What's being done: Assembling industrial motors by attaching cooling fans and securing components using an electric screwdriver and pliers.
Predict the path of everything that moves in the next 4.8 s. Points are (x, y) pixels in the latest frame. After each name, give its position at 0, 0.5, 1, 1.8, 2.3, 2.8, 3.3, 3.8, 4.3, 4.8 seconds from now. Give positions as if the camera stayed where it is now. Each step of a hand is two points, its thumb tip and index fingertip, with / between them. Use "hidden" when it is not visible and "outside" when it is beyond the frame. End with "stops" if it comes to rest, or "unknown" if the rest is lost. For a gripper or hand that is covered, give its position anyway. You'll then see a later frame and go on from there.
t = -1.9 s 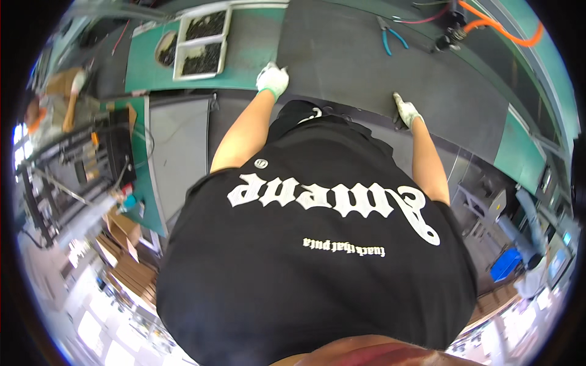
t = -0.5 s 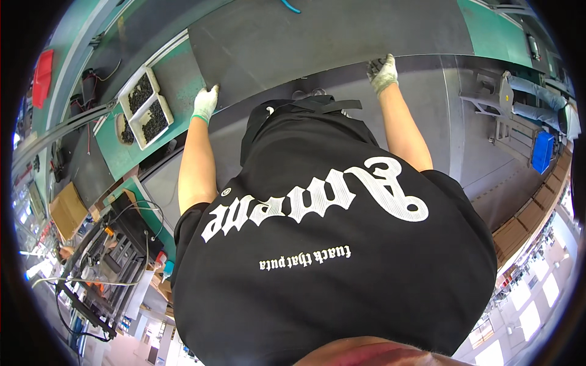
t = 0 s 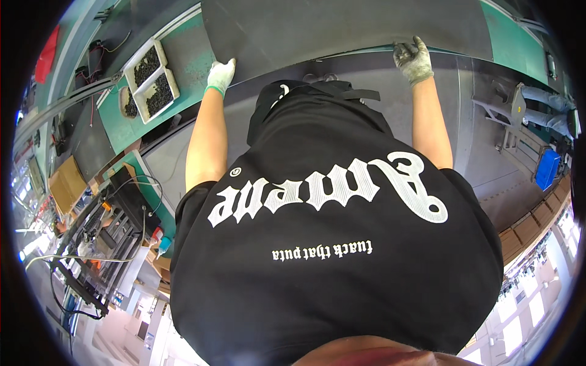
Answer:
small silver foil packet: hidden hidden hidden hidden hidden hidden (310, 61) (312, 73) (315, 61) (309, 71)
left hand: (232, 60)/(216, 68) (234, 61)/(215, 67) (239, 65)/(213, 67) (237, 67)/(213, 67) (237, 65)/(215, 66) (238, 64)/(214, 66) (236, 69)/(212, 66) stops
right hand: (412, 40)/(404, 42) (396, 41)/(396, 46) (355, 65)/(355, 69) (319, 60)/(311, 62) (317, 65)/(311, 66) (318, 61)/(311, 65) (318, 64)/(316, 64) (320, 74)/(319, 72) (326, 60)/(322, 58) (319, 66)/(311, 72)

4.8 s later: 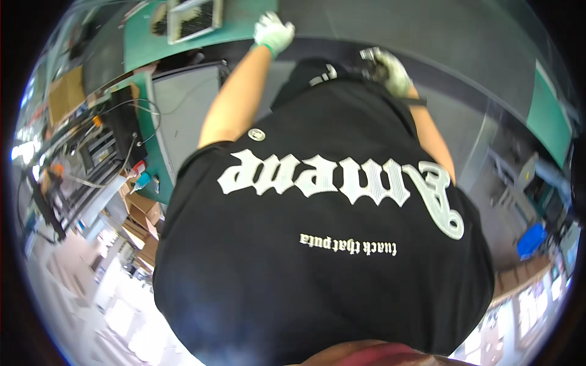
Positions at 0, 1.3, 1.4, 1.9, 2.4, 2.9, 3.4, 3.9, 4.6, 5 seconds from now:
small silver foil packet: (367, 54) (328, 10) (325, 22) outside outside outside outside outside hidden hidden
left hand: (290, 25)/(270, 13) (293, 29)/(275, 17) (294, 29)/(276, 18) outside outside outside outside outside unknown
right hand: (379, 54)/(368, 56) (342, 22)/(343, 10) (341, 30)/(341, 19) (388, 1)/outside outside outside outside outside (375, 22)/(370, 24) (345, 7)/(352, 9)

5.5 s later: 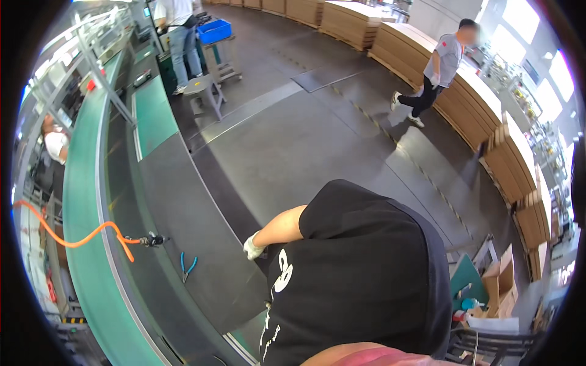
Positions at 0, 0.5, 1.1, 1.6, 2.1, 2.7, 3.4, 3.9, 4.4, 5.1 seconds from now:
round wooden-seat stool: hidden hidden hidden hidden (349, 255) (353, 242) (344, 243) (339, 243) (316, 254) hidden
left hand: (264, 296)/(264, 296) (272, 296)/(283, 296) (273, 303)/(283, 300) (271, 288)/(281, 300) (297, 284)/(303, 279) (349, 227)/(345, 228) (354, 269)/(358, 272) (337, 216)/(333, 222) (328, 232)/(330, 233) (284, 270)/(283, 269)
right hand: (251, 258)/(249, 254) (234, 234)/(245, 235) (203, 242)/(214, 230) (204, 243)/(211, 234) (205, 243)/(218, 230) (203, 242)/(216, 228) (225, 276)/(211, 283) (230, 273)/(216, 285) (232, 280)/(217, 289) (224, 280)/(212, 286)

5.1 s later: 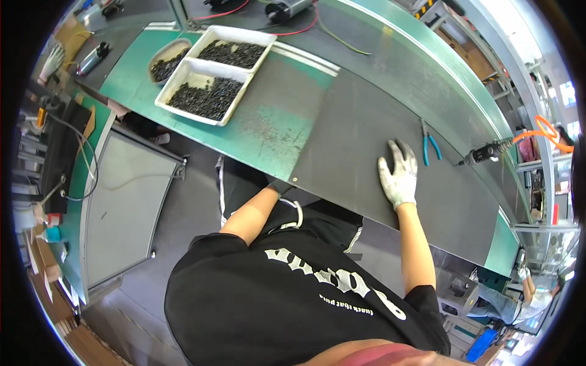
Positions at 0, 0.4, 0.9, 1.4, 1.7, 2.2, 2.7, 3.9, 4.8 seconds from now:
electric screwdriver with orange cord: (485, 153) (485, 153) (485, 153) (485, 153) (485, 153) (485, 153) (485, 153) (440, 133) (439, 151)
gray cylindrical motor with wires: (288, 7) (288, 7) (296, 7) (349, 16) (374, 57) (376, 103) (367, 120) stops
left hand: (292, 209)/(293, 208) (312, 205)/(315, 203) (273, 182)/(277, 176) (296, 202)/(299, 175) (375, 114)/(366, 89) (326, 233)/(339, 218) (217, 43)/(213, 39) (361, 120)/(370, 122) (373, 140)/(372, 150)
right hand: (382, 162)/(392, 144) (320, 33)/(314, 32) (273, 13)/(269, 19) (358, 27)/(370, 24) (385, 89)/(398, 86) (351, 145)/(357, 150) (381, 169)/(375, 154) (452, 134)/(451, 121) (472, 141)/(479, 132)

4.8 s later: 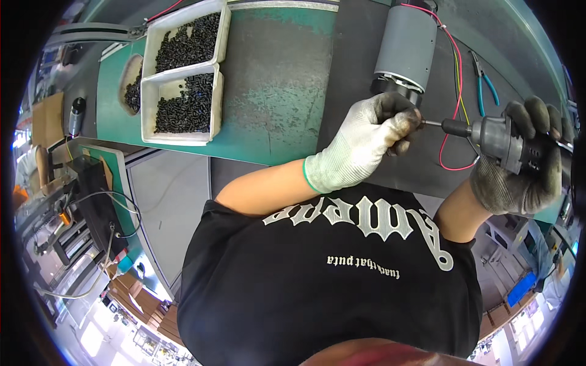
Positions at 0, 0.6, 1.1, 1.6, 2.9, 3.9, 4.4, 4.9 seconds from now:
electric screwdriver with orange cord: (508, 143) (493, 157) (498, 139) (487, 117) (498, 133) (492, 147) (484, 141) (471, 129)
gray cylindrical motor with wires: (407, 48) (407, 48) (407, 48) (400, 91) stops
left hand: (415, 110)/(415, 117) (410, 131)/(414, 147) (384, 98)/(396, 106) (383, 98)/(396, 110) (338, 114)/(330, 108) (198, 105)/(208, 92) (399, 117)/(410, 122) (396, 115)/(403, 141)
right hand: (554, 162)/(564, 144) (534, 168)/(539, 152) (534, 157)/(537, 145) (515, 128)/(517, 116) (536, 142)/(531, 118) (538, 151)/(530, 116) unknown

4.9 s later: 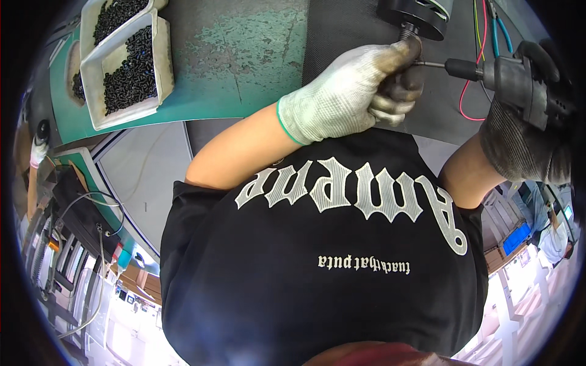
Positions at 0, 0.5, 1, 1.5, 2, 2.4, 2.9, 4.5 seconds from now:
electric screwdriver with orange cord: (520, 85) (519, 61) (501, 68) (489, 52) hidden hidden hidden hidden
gray cylindrical motor with wires: (417, 11) (419, 7) (423, 14) (421, 11) outside outside stops
left hand: (415, 47)/(424, 83) (416, 43)/(417, 59) (428, 57)/(415, 53) (426, 49)/(417, 56) (401, 31)/(424, 50) (376, 34)/(382, 63) (79, 56)/(76, 58) (79, 49)/(82, 52)

